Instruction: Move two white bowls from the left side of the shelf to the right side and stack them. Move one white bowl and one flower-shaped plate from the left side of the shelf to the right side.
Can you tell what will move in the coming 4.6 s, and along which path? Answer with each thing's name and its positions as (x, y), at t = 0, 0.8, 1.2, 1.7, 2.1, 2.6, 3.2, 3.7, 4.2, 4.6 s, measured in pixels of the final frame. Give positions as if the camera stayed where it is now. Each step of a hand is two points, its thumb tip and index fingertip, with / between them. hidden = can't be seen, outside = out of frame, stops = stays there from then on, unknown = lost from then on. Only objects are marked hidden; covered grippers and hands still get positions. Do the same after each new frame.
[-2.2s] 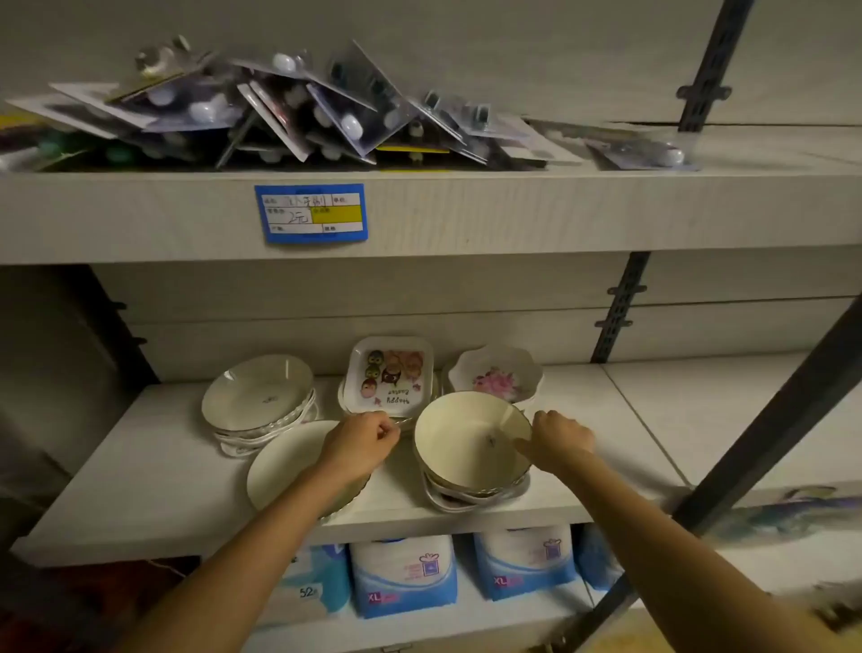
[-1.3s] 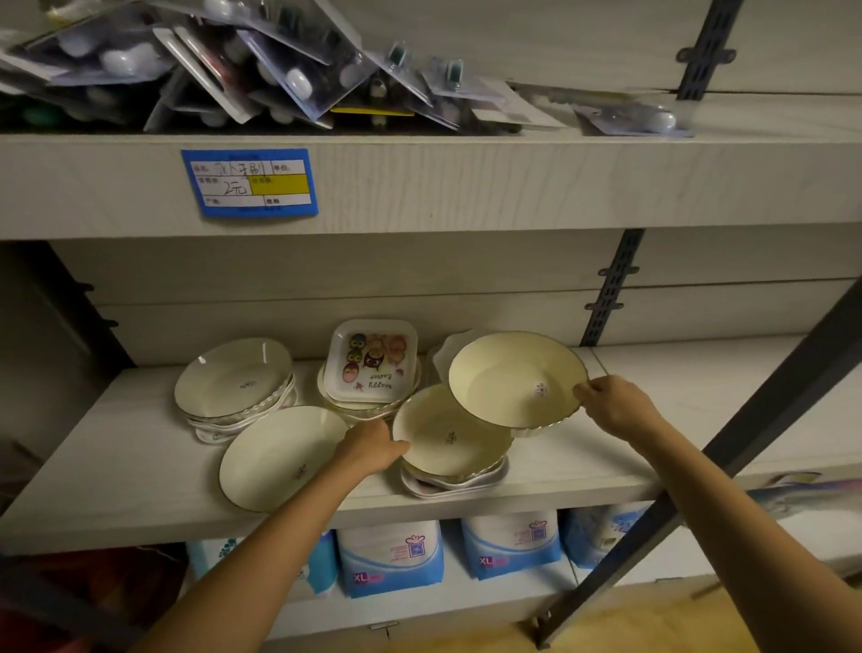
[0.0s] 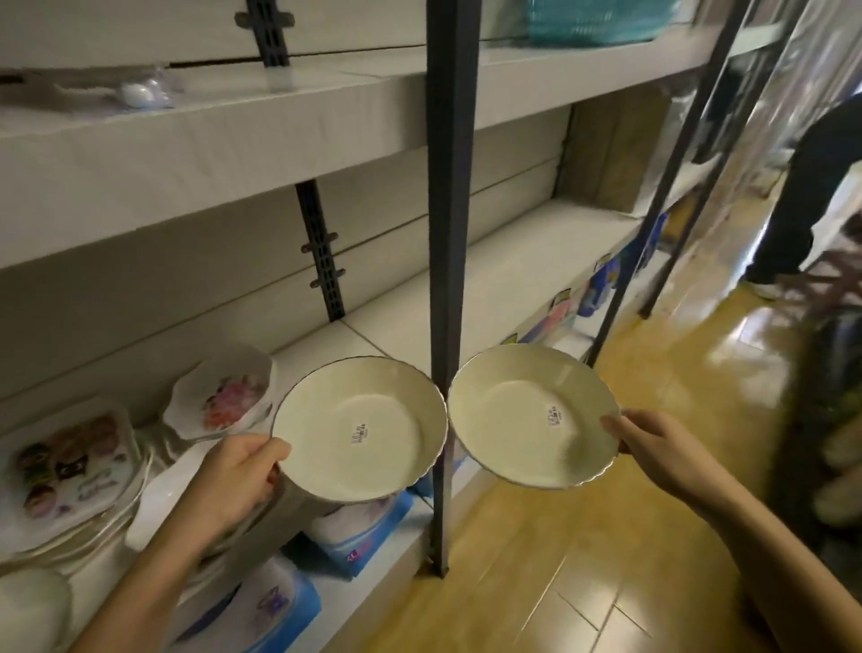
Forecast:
round white bowl with dark rim: (533, 415) (648, 308) (568, 257) (466, 261) (446, 274) hidden hidden hidden hidden hidden
round white bowl with dark rim: (360, 428) (518, 339) (491, 311) (459, 299) (456, 294) (441, 271) (434, 285) stops
left hand: (287, 443)/(284, 470) (495, 349)/(511, 368) (477, 319)/(496, 332) (457, 320)/(487, 321) (458, 306)/(484, 315) (438, 286)/(458, 288) (452, 273)/(471, 284) (496, 315)/(501, 333) (438, 450)/(437, 467) (285, 547)/(276, 569)
right hand: (597, 410)/(605, 443) (700, 300)/(701, 325) (604, 247)/(609, 268) (487, 251)/(503, 260) (462, 271)/(479, 282) (512, 253)/(511, 263) (526, 246)/(518, 257) (520, 264)/(499, 274) (495, 347)/(474, 355) (408, 402)/(389, 407)

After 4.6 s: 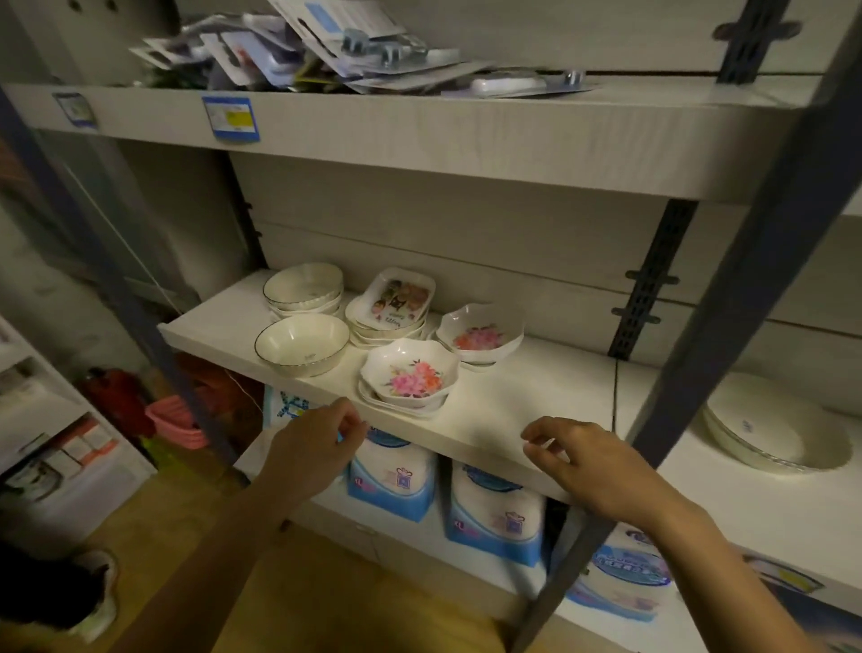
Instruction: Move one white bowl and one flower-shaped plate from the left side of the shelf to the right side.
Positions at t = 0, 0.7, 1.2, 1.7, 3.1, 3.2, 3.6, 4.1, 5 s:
round white bowl with dark rim: (302, 343) (302, 343) (312, 349) (324, 359) (544, 518) (574, 547) (699, 576) (769, 514) (747, 413)
flower-shaped plate with pink flowers: (409, 374) (409, 374) (404, 365) (384, 351) outside outside outside outside outside
left hand: (368, 415)/(359, 421) (332, 333)/(325, 340) (280, 310)/(275, 316) (262, 341)/(270, 345) (475, 469)/(465, 477) (504, 499)/(496, 512) (645, 533)/(643, 554) (738, 489)/(739, 496) (728, 409)/(721, 415)
right hand: (520, 439)/(512, 431) (445, 364)/(468, 386) (450, 374)/(455, 392) (432, 371)/(428, 394) outside outside outside outside outside

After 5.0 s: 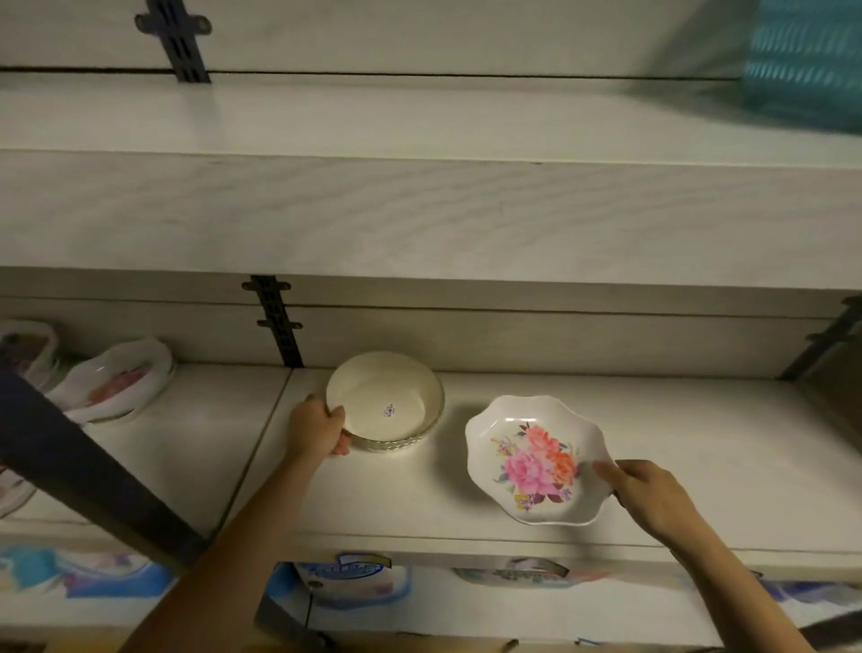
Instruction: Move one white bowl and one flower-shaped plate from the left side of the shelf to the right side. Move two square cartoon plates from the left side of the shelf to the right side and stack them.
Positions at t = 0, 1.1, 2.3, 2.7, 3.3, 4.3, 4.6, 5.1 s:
flower-shaped plate with pink flowers: (540, 459) (508, 413) stops
square Happy Easter owl plate: (23, 349) (23, 349) (23, 349) (23, 349) (23, 349) (23, 349) (16, 367) (14, 366)
left hand: (336, 408)/(331, 415) (340, 469)/(330, 455) outside outside outside outside outside outside
right hand: (595, 458)/(606, 499) (554, 411)/(560, 445) outside/(34, 625) outside outside/(16, 457) (2, 458)/outside outside outside

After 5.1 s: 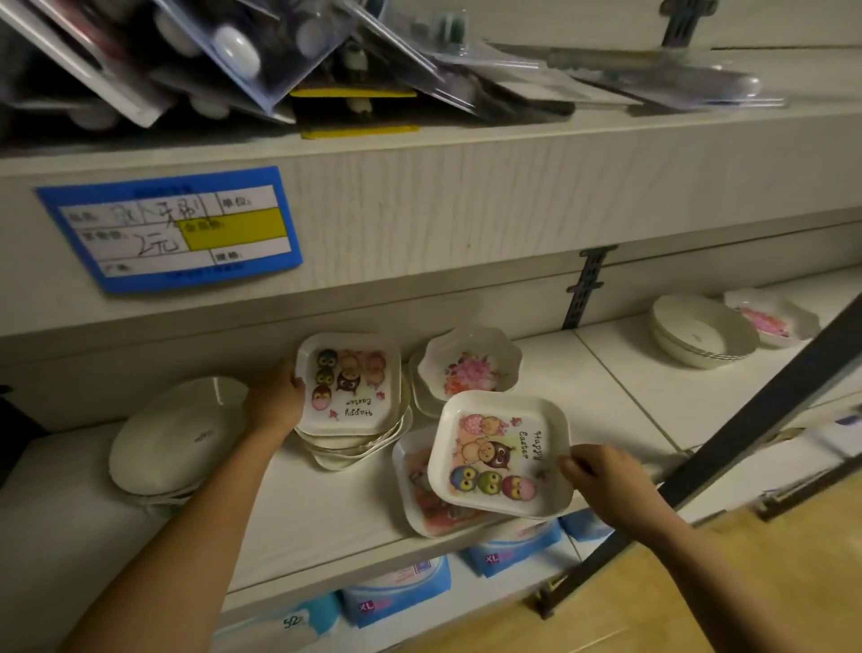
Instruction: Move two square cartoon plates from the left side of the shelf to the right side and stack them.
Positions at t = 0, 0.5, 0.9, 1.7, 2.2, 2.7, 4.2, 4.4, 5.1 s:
square Happy Easter owl plate: (501, 454) (528, 464) (642, 528) outside outside outside outside hidden hidden
square Happy Easter owl plate: (349, 384) (345, 392) (452, 444) outside outside outside (826, 302) (823, 302) (831, 300)
left hand: (294, 375)/(289, 376) (289, 378)/(281, 379) (401, 420)/(402, 426) (861, 490)/(842, 492) outside outside (825, 289)/(814, 301) (822, 290)/(810, 304) outside
right hand: (551, 456)/(555, 481) (579, 472)/(577, 497) (699, 550)/(707, 593) outside outside outside outside outside outside

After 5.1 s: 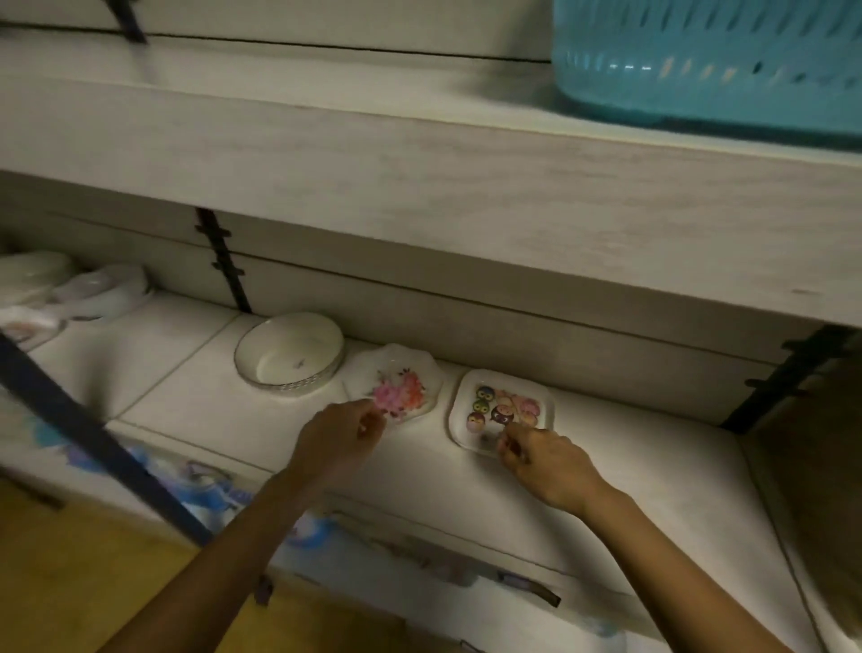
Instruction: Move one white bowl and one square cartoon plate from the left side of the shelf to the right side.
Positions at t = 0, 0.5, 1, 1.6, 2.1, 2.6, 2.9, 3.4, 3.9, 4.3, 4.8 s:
square pink Best Friends cartoon plate: (24, 327) (24, 327) (24, 327) (24, 327) (24, 327) outside outside outside outside outside outside
round white bowl with dark rim: hidden (8, 274) (8, 274) (8, 274) (8, 274) (8, 274) (8, 273) (2, 272) outside outside outside
left hand: (382, 411)/(381, 415) (125, 463)/(134, 474) outside outside outside outside outside outside outside outside outside
right hand: (495, 434)/(499, 439) (272, 444)/(282, 449) outside outside outside/(25, 346) outside/(3, 353) outside outside outside outside outside

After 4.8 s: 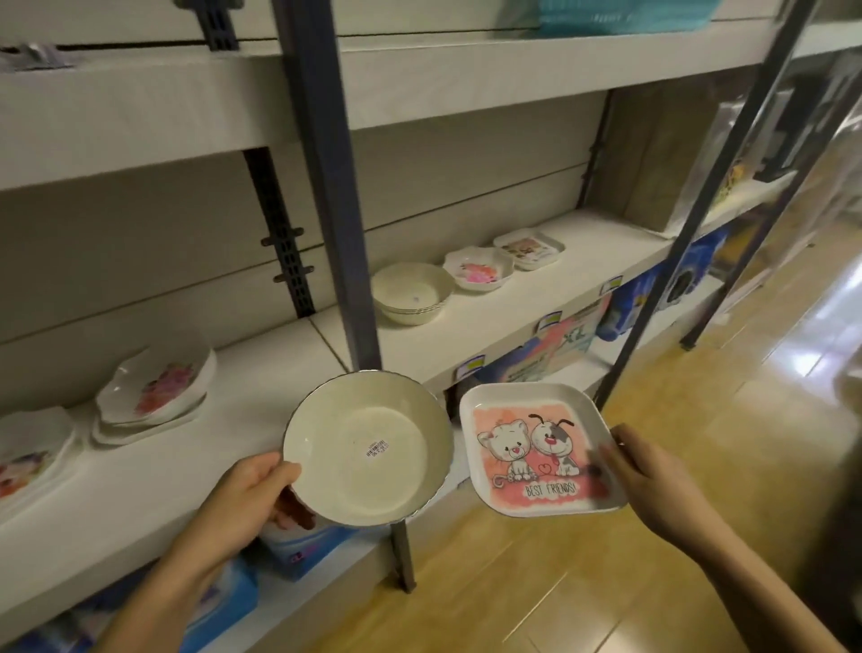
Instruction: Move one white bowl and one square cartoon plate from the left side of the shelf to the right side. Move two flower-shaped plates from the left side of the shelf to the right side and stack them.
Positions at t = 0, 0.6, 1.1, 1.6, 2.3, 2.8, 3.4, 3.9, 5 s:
square pink Best Friends cartoon plate: (541, 450) (636, 362) (572, 276) (547, 253) (554, 244) (546, 234) (539, 237) (539, 237) hidden
round white bowl with dark rim: (368, 447) (471, 366) (431, 300) (406, 283) (414, 282) stops
left hand: (299, 467)/(314, 486) (435, 374)/(449, 383) (416, 309)/(427, 316) (392, 295)/(409, 298) (441, 266)/(440, 274) (506, 256)/(499, 265) (508, 260)/(506, 267) (507, 299)/(506, 310) (204, 540)/(191, 555)
right hand: (597, 440)/(605, 466) (675, 357)/(675, 375) (600, 268)/(602, 283) (568, 243)/(572, 255) (573, 230)/(576, 243) (560, 219)/(566, 231) (555, 228)/(549, 232) (533, 254)/(526, 265) (311, 433)/(302, 445)

